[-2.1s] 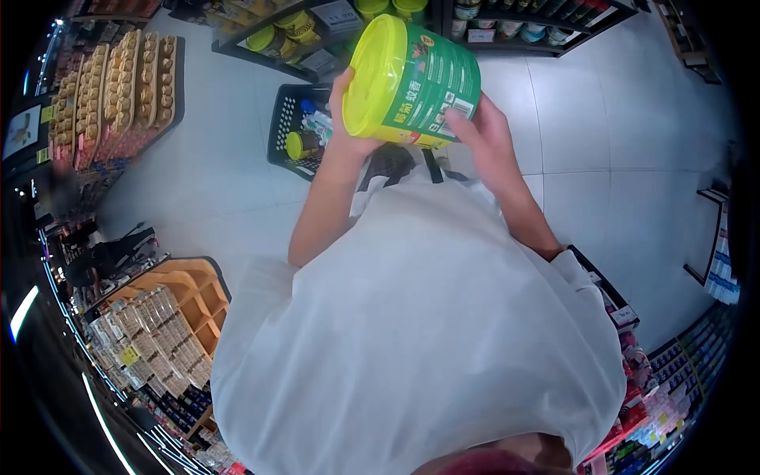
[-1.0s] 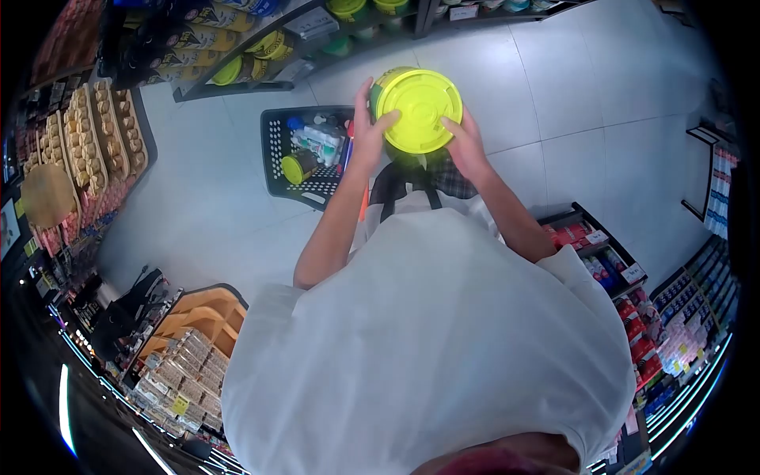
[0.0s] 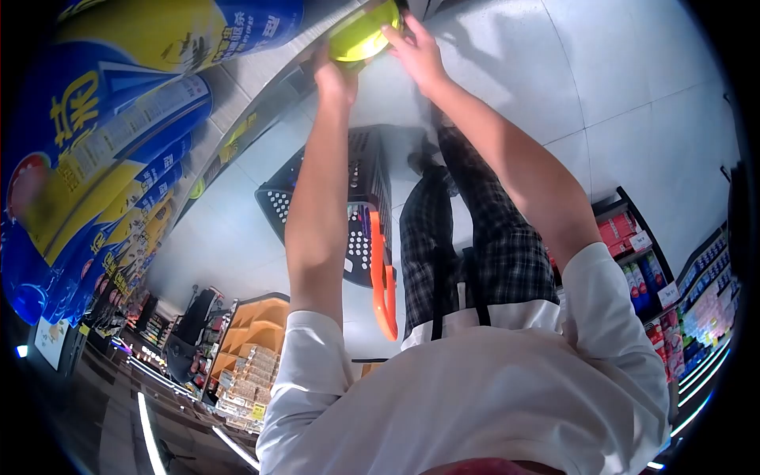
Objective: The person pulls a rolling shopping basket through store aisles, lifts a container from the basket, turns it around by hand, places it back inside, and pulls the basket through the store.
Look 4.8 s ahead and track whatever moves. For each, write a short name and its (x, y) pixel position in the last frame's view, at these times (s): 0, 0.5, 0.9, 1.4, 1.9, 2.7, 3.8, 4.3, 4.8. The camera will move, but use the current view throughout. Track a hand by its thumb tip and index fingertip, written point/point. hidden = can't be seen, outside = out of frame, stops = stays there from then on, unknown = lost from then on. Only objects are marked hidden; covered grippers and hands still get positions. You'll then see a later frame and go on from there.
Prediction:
black rolling shopping basket with orange handle: (338, 204) (338, 204) (338, 204) (338, 204) (338, 204) (328, 238) (307, 226) (265, 227) (232, 223)
left hand: (322, 36)/(344, 23) (320, 19)/(326, 9) (324, 9)/(328, 4) (311, 16)/(313, 15) (439, 137)/(441, 136) (424, 316)/(422, 310) (392, 298)/(392, 291) (352, 301)/(355, 295) (335, 319)/(341, 316)
right hand: (380, 31)/(396, 15) (374, 12)/(380, 1) (375, 10)/outside (369, 31)/(379, 24) (490, 146)/(494, 145) (395, 354)/(373, 362) (352, 323)/(346, 312) (291, 320)/(287, 309) (248, 306)/(245, 297)

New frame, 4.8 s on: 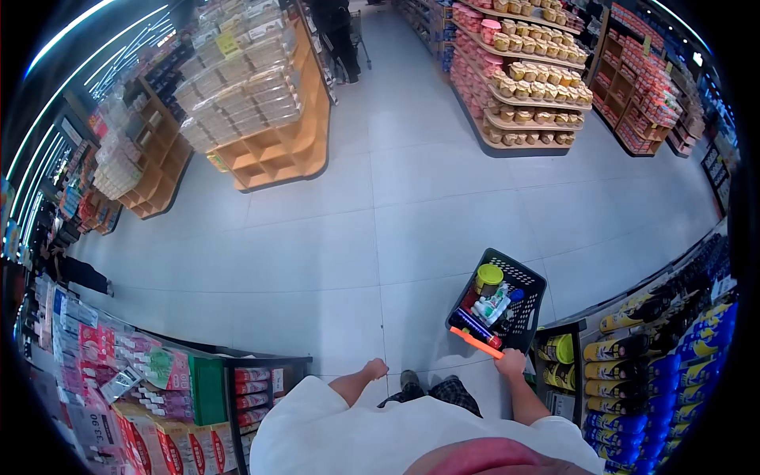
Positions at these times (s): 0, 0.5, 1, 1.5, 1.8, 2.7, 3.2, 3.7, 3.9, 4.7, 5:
black rolling shopping basket with orange handle: (498, 303) (515, 271) (537, 241) (555, 220) (564, 214) (600, 205) (617, 196) (634, 195) (638, 194) (656, 192) (660, 190)
left hand: (386, 366)/(383, 370) (510, 304)/(501, 306) (530, 262)/(519, 263) (553, 226)/(544, 227) (565, 217)/(557, 218) (595, 203)/(588, 202) (616, 194)/(609, 193) (630, 190)/(623, 190) (634, 190)/(627, 189) (651, 184)/(646, 185) (657, 182)/(652, 182)
right hand: (498, 357)/(502, 357) (513, 317)/(517, 319) (532, 260)/(535, 252) (630, 98)/(634, 74) (602, 93)/(602, 77) (593, 215)/(598, 207) (612, 208)/(613, 211) (625, 204)/(626, 208) (633, 198)/(633, 203) (652, 189)/(652, 193) (656, 186)/(657, 191)

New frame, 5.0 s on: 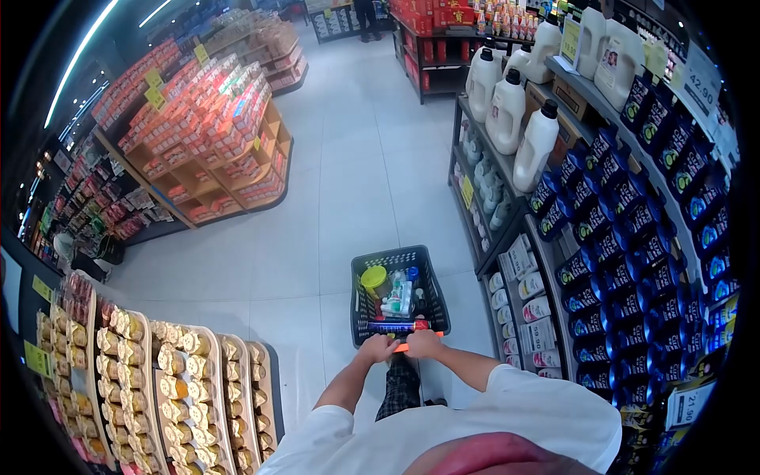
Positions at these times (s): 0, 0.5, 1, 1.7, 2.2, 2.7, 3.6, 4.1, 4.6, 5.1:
black rolling shopping basket with orange handle: (399, 296) (378, 241) (376, 199) (383, 150) (385, 126) (384, 110) (404, 91) (415, 88) (406, 83) (391, 85)
left hand: (399, 342)/(391, 347) (387, 282)/(380, 289) (382, 233)/(377, 241) (380, 177)/(376, 184) (378, 145)/(373, 152) (378, 123)/(375, 130) (386, 99)/(382, 103) (393, 90)/(389, 93) (393, 89)/(388, 94) (374, 87)/(373, 91)
right hand: (408, 353)/(416, 348) (397, 294)/(405, 292) (390, 243)/(397, 244) (387, 183)/(393, 185) (382, 152)/(389, 153) (383, 134)/(389, 135) (389, 102)/(391, 104) (395, 95)/(395, 96) (394, 96)/(396, 98) (374, 95)/(376, 97)

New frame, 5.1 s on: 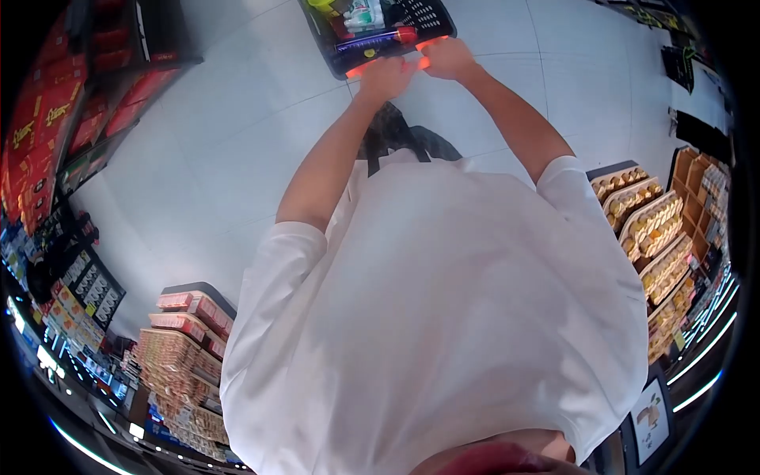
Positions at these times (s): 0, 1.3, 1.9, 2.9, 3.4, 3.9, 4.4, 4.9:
black rolling shopping basket with orange handle: (375, 21) (409, 76) (435, 45) (581, 37) (618, 40) (632, 38) (644, 53) (661, 67)
left hand: (413, 62)/(401, 70) (336, 123)/(322, 116) (370, 91)/(355, 79) (547, 37)/(533, 22) (599, 40)/(588, 27) (664, 50)/(661, 53) unknown
right hand: (430, 64)/(433, 59) (329, 137)/(339, 134) (355, 107)/(364, 105) (533, 43)/(532, 47) (587, 41)/(587, 46) (615, 50)/(617, 56) (634, 58)/(634, 62) (652, 65)/(651, 67)

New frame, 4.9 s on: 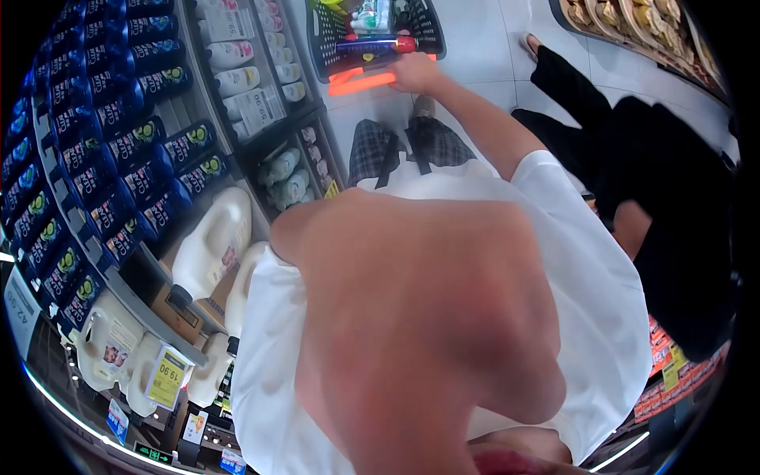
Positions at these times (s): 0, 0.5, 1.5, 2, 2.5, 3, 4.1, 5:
black rolling shopping basket with orange handle: (375, 28) outside outside outside outside outside hidden hidden
right hand: (393, 83)/(397, 75) (365, 2)/outside outside outside outside outside unknown

